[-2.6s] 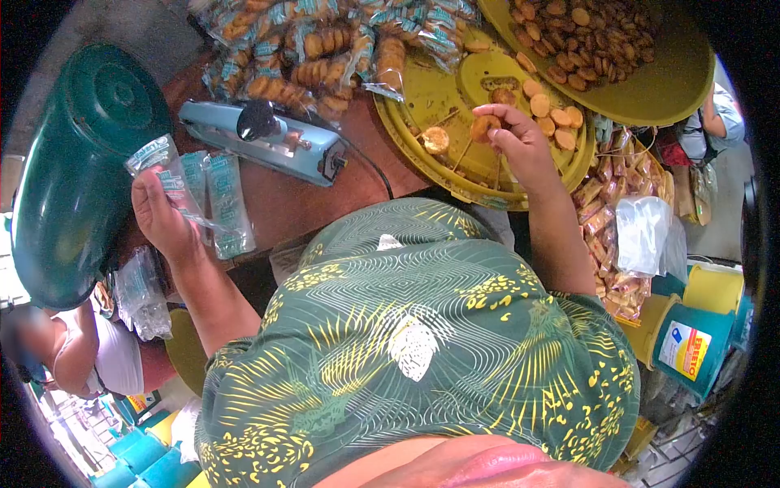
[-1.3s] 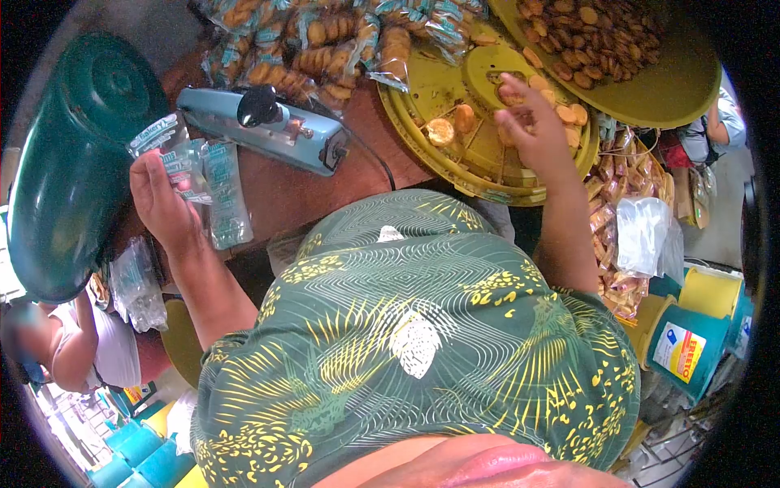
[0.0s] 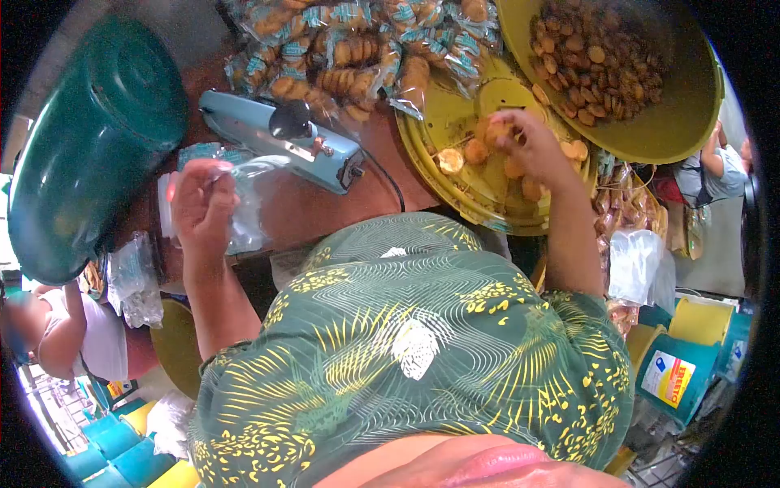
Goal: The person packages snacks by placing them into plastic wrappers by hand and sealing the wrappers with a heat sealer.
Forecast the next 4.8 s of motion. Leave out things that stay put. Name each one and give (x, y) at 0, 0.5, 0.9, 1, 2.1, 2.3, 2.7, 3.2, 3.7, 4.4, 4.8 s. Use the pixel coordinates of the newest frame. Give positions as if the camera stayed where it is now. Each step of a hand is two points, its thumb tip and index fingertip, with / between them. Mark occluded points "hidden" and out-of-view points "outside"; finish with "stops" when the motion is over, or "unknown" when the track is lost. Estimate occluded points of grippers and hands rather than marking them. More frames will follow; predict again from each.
clear snack wrapper with teal print: (244, 183) (392, 191) (413, 207) (407, 209) (413, 204) (416, 197) (421, 201) (422, 199) (440, 169) (441, 184) (436, 174)
round golden biscuit: (497, 132) (501, 160) hidden hidden hidden hidden hidden hidden hidden hidden hidden
round golden biscuit: hidden (501, 152) (501, 152) (501, 152) (501, 152) (501, 152) (486, 146) (443, 184) hidden hidden hidden
left hand: (230, 175)/(225, 168) (385, 190)/(393, 170) (427, 220)/(429, 173) (421, 228)/(432, 187) (428, 226)/(434, 195) (430, 228)/(440, 193) (431, 233)/(442, 196) (428, 229)/(440, 190) (451, 207)/(457, 165) (446, 219)/(453, 175) (438, 218)/(448, 169)
right hand: (501, 138)/(498, 119) (502, 168)/(507, 148) (425, 209)/(429, 190) (427, 206)/(428, 190) (436, 185)/(437, 171) (447, 169)/(452, 149) (489, 151)/(494, 137) (448, 181)/(449, 172) (455, 150)/(462, 139) (467, 161)/(463, 152) (554, 131)/(560, 128)

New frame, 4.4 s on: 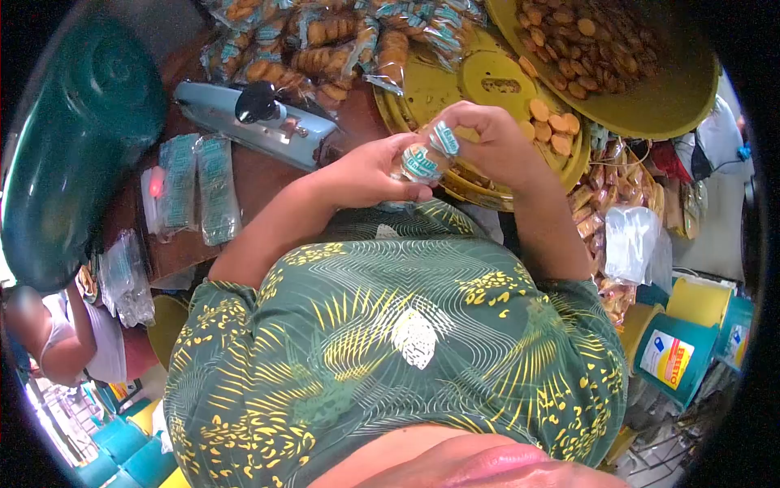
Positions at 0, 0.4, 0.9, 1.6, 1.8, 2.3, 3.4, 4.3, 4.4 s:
clear snack wrapper with teal print: (423, 160) (412, 151) (411, 151) (379, 216) (328, 166) (295, 142) (345, 150) (339, 75) (339, 75)
clear snack wrapper with teal print: hidden hidden hidden (151, 222) (151, 222) (151, 222) (151, 222) (208, 149) (209, 148)
blue heat sealer: (258, 123) (258, 123) (258, 123) (258, 123) (258, 123) (275, 105) (299, 110) stops
left hand: (427, 195)/(434, 149) (418, 194)/(427, 143) (422, 194)/(426, 143) (289, 152)/(356, 129) (319, 158)/(325, 131) (294, 140)/(291, 117) (345, 157)/(334, 129) (243, 148)/(233, 149) (243, 149)/(237, 150)
right hand: (447, 133)/(443, 124) (542, 103)/(549, 100) (432, 113)/(432, 97) (398, 114)/(396, 39) (344, 114)/(339, 70) (350, 58)/(314, 38) (370, 99)/(373, 80) (551, 61)/(558, 49) (539, 72)/(546, 56)

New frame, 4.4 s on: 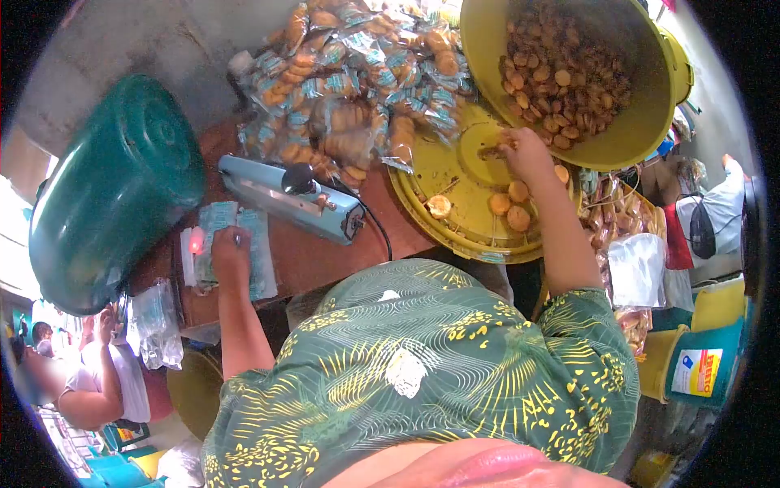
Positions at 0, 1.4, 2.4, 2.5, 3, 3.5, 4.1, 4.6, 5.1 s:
clear snack wrapper with teal print: (217, 226) (365, 247) (402, 233) (411, 233) (415, 240) (410, 233) (395, 234) (377, 227) (388, 236)
round golden biscuit: (500, 204) hidden (493, 210) (462, 211) hidden hidden hidden hidden hidden
round golden biscuit: hidden hidden hidden (509, 197) (509, 197) (482, 202) hidden hidden hidden
round golden biscuit: (505, 140) hidden (482, 160) (482, 160) (482, 160) (482, 160) (482, 160) (482, 160) (468, 163)
left hand: (246, 234)/(240, 234) (352, 262)/(347, 254) (391, 243)/(394, 224) (398, 243)/(405, 221) (419, 273)/(425, 252) (419, 266)/(424, 242) (429, 272)/(430, 241) (420, 272)/(428, 239) (419, 279)/(428, 235)
right hand: (502, 151)/(507, 134) (463, 198)/(451, 177) (497, 221)/(502, 209) (468, 219)/(476, 206) (435, 229)/(439, 216) (488, 208)/(492, 194) (425, 244)/(428, 230) (498, 203)/(500, 191) (459, 160)/(460, 164)

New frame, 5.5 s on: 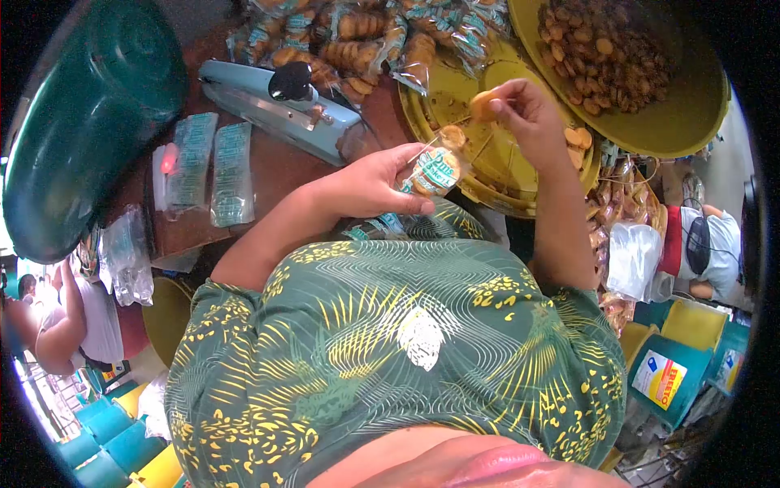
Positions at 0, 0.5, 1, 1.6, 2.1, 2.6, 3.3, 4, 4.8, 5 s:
clear snack wrapper with teal print: (431, 173) (428, 158) (428, 153) (424, 152) (425, 152) (445, 159) (441, 157) (426, 159) (337, 146) (311, 126)
round golden biscuit: (485, 105) (442, 125) (435, 124) (419, 126) hidden hidden hidden hidden hidden hidden
left hand: (432, 211)/(445, 159) (438, 190)/(443, 138) (439, 185)/(440, 143) (435, 178)/(434, 139) (439, 181)/(437, 134) (439, 202)/(444, 156) (432, 203)/(443, 151) (425, 207)/(434, 151) (330, 155)/(324, 129) (297, 141)/(299, 125)
right hand: (489, 104)/(493, 98) (451, 135)/(458, 125) (444, 123)/(444, 118) (433, 132)/(439, 119) (436, 135)/(447, 128) (489, 111)/(491, 112) (563, 133)/(567, 125) (441, 138)/(448, 123) (343, 116)/(340, 67) (362, 23)/outside

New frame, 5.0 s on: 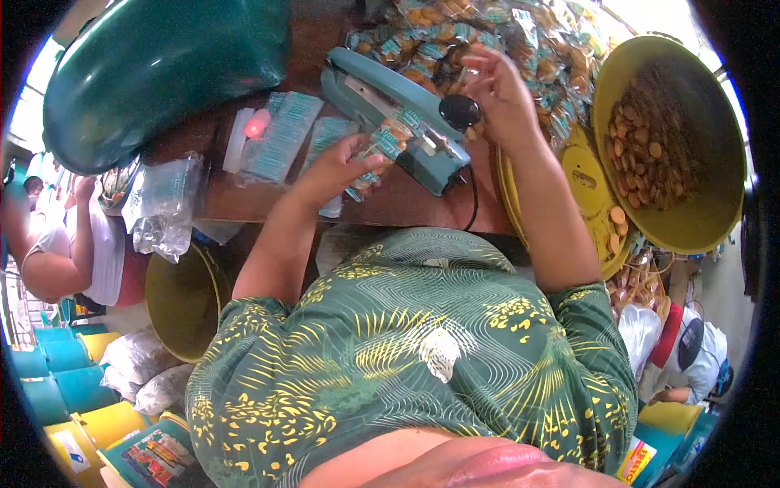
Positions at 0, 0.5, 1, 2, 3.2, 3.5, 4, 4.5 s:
clear snack wrapper with teal print: (381, 150) (368, 156) (354, 157) (421, 91) hidden hidden hidden hidden
clear snack wrapper with teal print: (283, 137) (283, 137) (283, 137) (279, 111) (270, 103) (398, 123) (450, 174) (470, 203)
blue heat sealer: (396, 117) (379, 114) (385, 116) (368, 119) stops
round golden biscuit: hidden hidden hidden hidden (558, 221) (558, 221) (563, 219) (530, 228)
left hand: (384, 158)/(383, 145) (371, 146)/(373, 132) (371, 130)/(378, 123) (286, 106)/(269, 99) (232, 69)/(251, 65) (370, 94)/(367, 81) (431, 165)/(437, 155) (456, 198)/(470, 183)
right hand: (466, 75)/(471, 50) (438, 119)/(420, 103) (438, 119)/(422, 112) (592, 222)/(608, 211) (590, 216)/(600, 198) (548, 218)/(557, 196) (555, 219)/(565, 207) (533, 234)/(537, 217)

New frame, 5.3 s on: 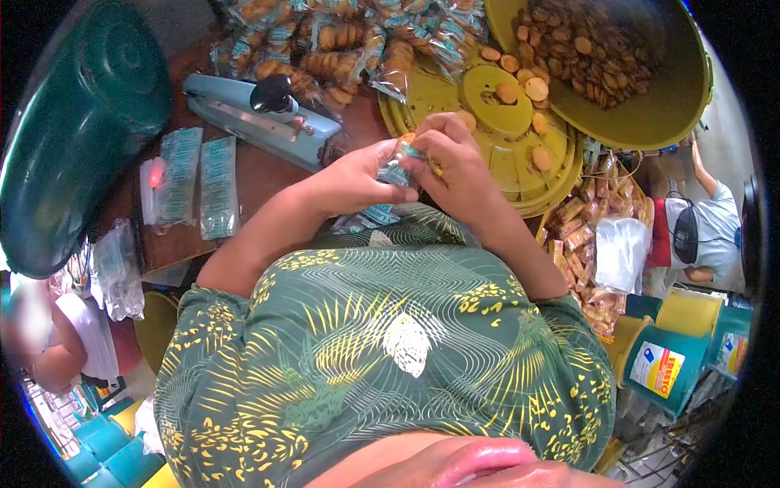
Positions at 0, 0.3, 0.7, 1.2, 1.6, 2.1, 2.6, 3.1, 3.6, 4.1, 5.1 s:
clear snack wrapper with teal print: (392, 177) (411, 157) (411, 165) (403, 166) (411, 173) (414, 169) (420, 168) (388, 150) (375, 230) (250, 160) (246, 176)
round golden biscuit: (464, 121) (463, 120) (449, 125) hidden hidden hidden hidden hidden hidden hidden hidden
round golden biscuit: (507, 93) (507, 93) (507, 93) (511, 92) (432, 142) hidden hidden hidden hidden hidden hidden
round golden biscuit: (541, 157) (541, 157) (541, 157) (541, 157) (541, 157) (541, 157) (525, 134) hidden hidden hidden hidden
left hand: (419, 194)/(423, 151) (413, 198)/(424, 169) (409, 205)/(422, 173) (404, 212)/(418, 165) (414, 215)/(429, 167) (417, 205)/(432, 164) (417, 213)/(433, 163) (396, 199)/(406, 145) (259, 142)/(336, 124) (244, 163)/(251, 142) (260, 164)/(260, 143)
right hand: (407, 160)/(419, 144) (449, 113)/(460, 101) (452, 124)/(453, 118) (503, 88)/(515, 76) (437, 151)/(431, 137) (440, 142)/(445, 131) (525, 140)/(536, 129) (403, 133)/(417, 117) (384, 126)/(390, 18) (286, 56)/(268, 28) (286, 114)/(270, 106)

